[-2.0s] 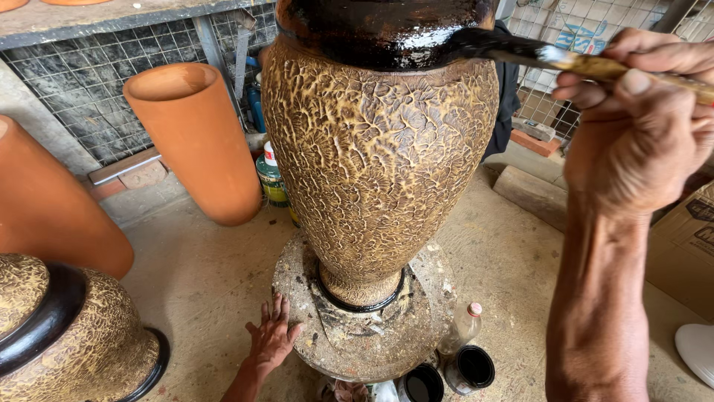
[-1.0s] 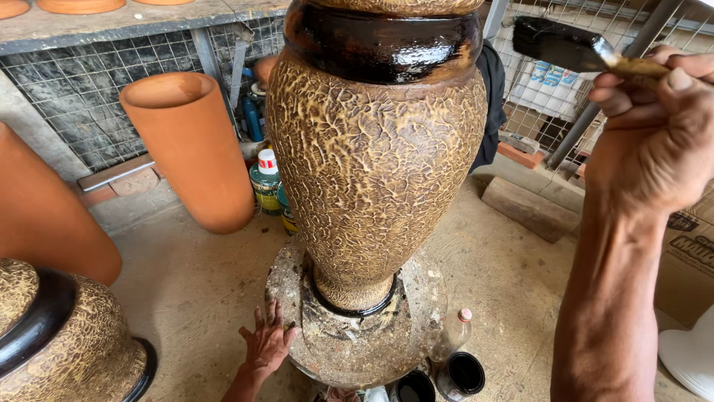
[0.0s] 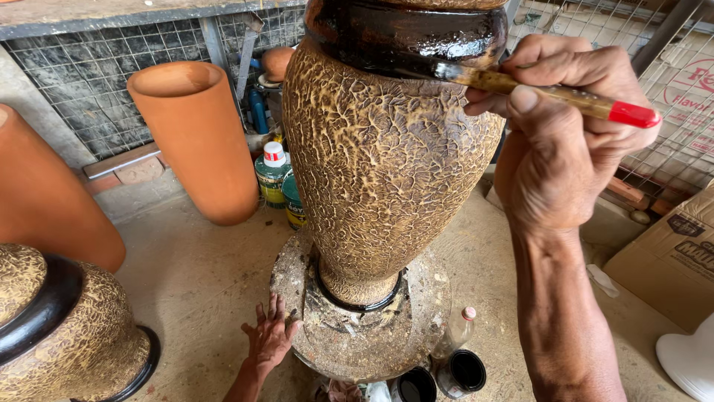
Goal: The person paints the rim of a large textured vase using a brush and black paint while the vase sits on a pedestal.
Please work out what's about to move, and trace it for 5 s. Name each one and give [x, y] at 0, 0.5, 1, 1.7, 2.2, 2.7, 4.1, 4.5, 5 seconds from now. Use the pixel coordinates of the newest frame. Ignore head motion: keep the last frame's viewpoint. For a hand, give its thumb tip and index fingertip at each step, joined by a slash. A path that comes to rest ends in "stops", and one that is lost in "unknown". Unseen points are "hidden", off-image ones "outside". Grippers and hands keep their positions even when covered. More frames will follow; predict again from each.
paintbrush with red-tipped wooden handle: [519, 87] [609, 81] [515, 97] [533, 98] [555, 95] [675, 124] [522, 92] [647, 94] [517, 102]
right hand: [533, 90]/[539, 79] [641, 93]/[638, 107] [528, 94]/[540, 98] [549, 101]/[555, 96] [582, 102]/[590, 96] [641, 109]/[638, 118] [545, 91]/[549, 97] [624, 104]/[626, 112] [532, 104]/[536, 100]

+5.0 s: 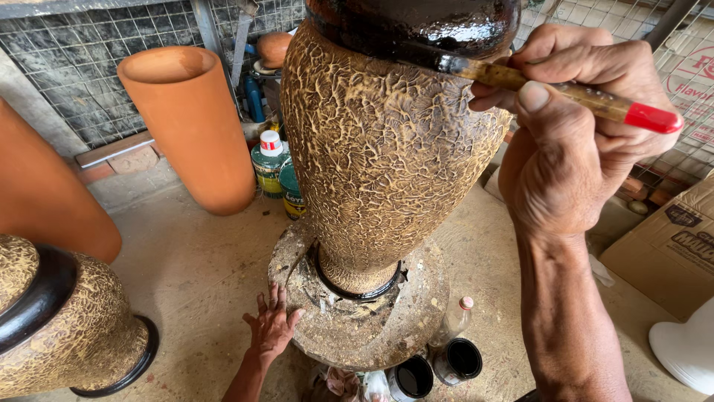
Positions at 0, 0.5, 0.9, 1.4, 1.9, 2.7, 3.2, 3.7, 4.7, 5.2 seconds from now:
paintbrush with red-tipped wooden handle: [524, 83] [559, 84] [585, 82] [686, 119] [579, 47] [658, 61] [525, 72] [573, 80] [521, 84] [565, 82]
left hand: [299, 310]/[280, 286] [298, 308]/[280, 285] [297, 306]/[280, 284] [290, 296]/[274, 270] [300, 308]/[280, 283] stops
right hand: [541, 85]/[545, 81] [586, 86]/[591, 84] [612, 92]/[609, 88] [652, 83]/[647, 86] [617, 50]/[615, 57] [695, 77]/[677, 85] [535, 76]/[548, 72] [599, 88]/[612, 82] [525, 88]/[544, 87] [596, 87]/[600, 75]

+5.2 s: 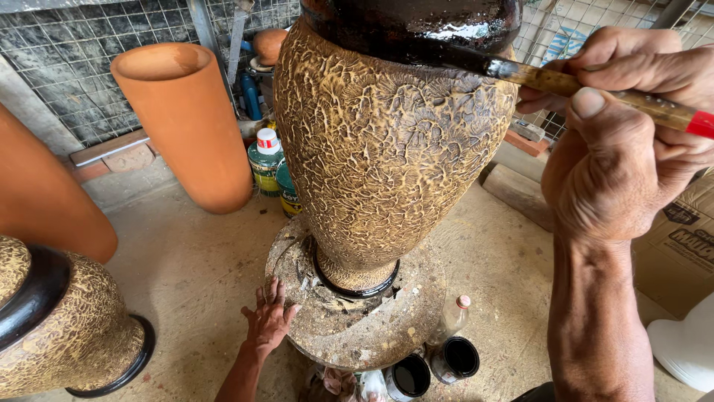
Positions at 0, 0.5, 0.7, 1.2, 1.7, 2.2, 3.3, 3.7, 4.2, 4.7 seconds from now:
paintbrush with red-tipped wooden handle: [563, 85] [583, 74] [591, 69] [616, 56] [690, 62] [654, 67] [585, 91] [652, 85] [594, 59] [669, 66]

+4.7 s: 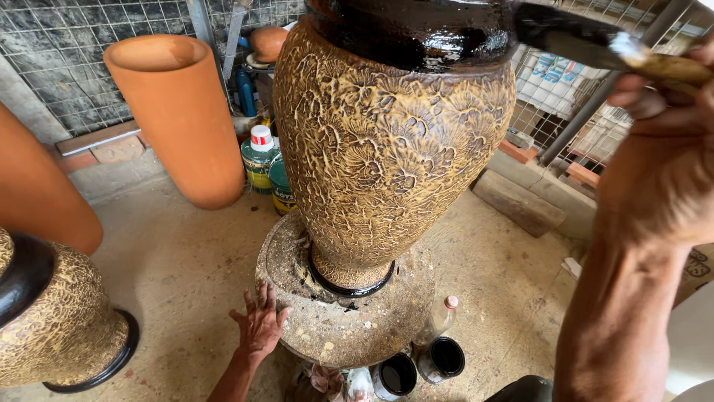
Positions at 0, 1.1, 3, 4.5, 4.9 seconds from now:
paintbrush with red-tipped wooden handle: [664, 67] [551, 88] hidden [514, 89] [566, 91]
right hand: [678, 84]/[660, 102] [568, 100]/[585, 96] unknown

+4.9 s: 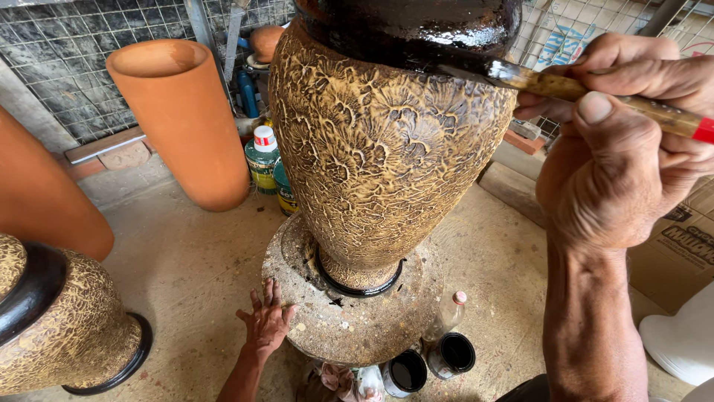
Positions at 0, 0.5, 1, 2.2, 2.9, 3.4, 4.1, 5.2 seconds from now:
paintbrush with red-tipped wooden handle: [569, 88] [608, 86] [711, 128] [668, 65] [605, 81] [553, 102] [588, 89] [529, 102]
right hand: [597, 99]/[594, 89] [651, 100]/[640, 102] [708, 121]/[699, 127] [703, 82]/[684, 98] [658, 103]/[644, 102] [595, 111]/[589, 106] [626, 116]/[621, 118] [544, 109]/[572, 108]

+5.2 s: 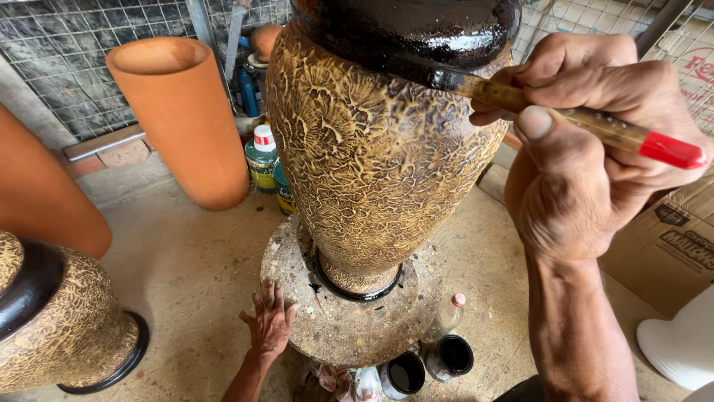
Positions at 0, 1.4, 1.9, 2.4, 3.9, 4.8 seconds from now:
paintbrush with red-tipped wooden handle: [530, 104] [636, 86] [665, 115] [665, 77] [552, 90] [704, 125]
right hand: [545, 111]/[573, 110] [657, 119]/[655, 116] [676, 144]/[664, 150] [693, 94]/[678, 108] [595, 100]/[595, 91] [665, 112]/[665, 115]

